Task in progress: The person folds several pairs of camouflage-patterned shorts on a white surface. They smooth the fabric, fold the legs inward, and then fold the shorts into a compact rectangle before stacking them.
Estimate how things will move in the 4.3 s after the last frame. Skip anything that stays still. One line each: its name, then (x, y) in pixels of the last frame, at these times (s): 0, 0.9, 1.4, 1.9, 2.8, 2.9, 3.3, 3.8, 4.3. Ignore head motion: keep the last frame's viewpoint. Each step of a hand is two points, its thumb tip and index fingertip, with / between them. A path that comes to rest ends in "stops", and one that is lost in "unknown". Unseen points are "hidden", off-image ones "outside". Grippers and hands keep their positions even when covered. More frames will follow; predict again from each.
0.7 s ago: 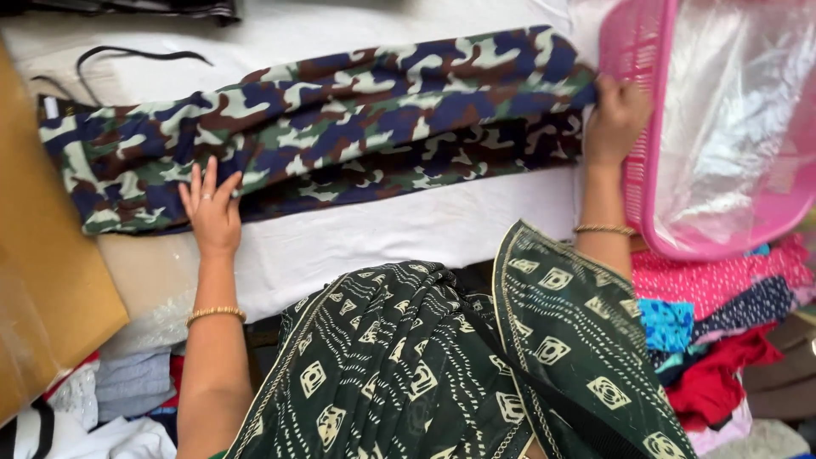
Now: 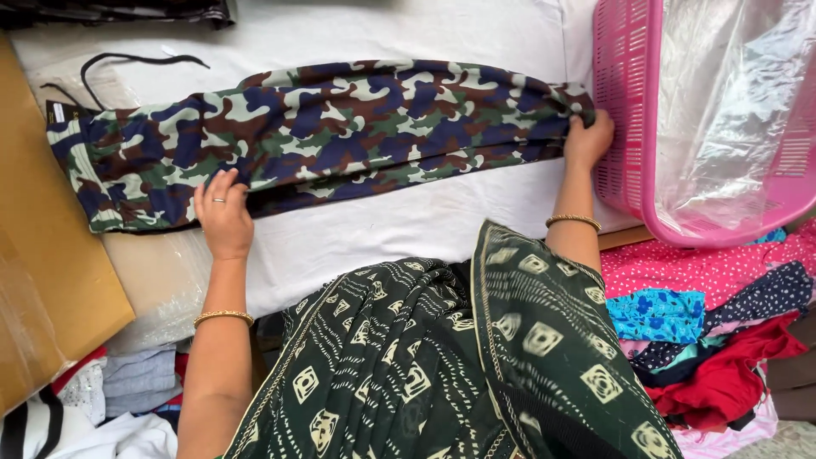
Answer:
camouflage-patterned pants: (325, 138) (353, 128) (386, 123) (384, 118) (375, 125) (370, 125) (313, 136) (308, 140) (313, 145)
left hand: (245, 196)/(248, 190) (376, 175)/(385, 162) (374, 195)/(391, 176) (166, 198)/(135, 193) (370, 188)/(379, 166) (399, 201)/(408, 174) (274, 141)/(307, 130) (299, 164)/(286, 128) (321, 169)/(319, 130)
right hand: (573, 118)/(591, 113) (648, 67)/(660, 66) (703, 78)/(719, 74) (675, 80)/(691, 76) (662, 96)/(680, 93) (650, 96)/(666, 94) (344, 188)/(340, 170) (450, 114)/(461, 102) (467, 107)/(469, 83)

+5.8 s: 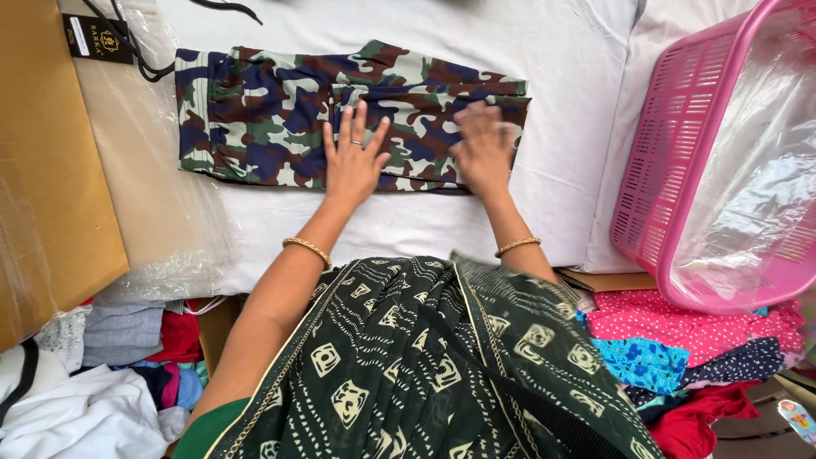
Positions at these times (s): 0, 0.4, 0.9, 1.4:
camouflage-patterned pants: (360, 120) (364, 122) (394, 122) (390, 122)
left hand: (390, 155)/(387, 120) (382, 150)/(374, 110) (380, 137)/(369, 111) (384, 146)/(389, 120)
right hand: (460, 145)/(470, 110) (508, 135)/(515, 130) (445, 144)/(453, 132) (398, 131)/(406, 115)

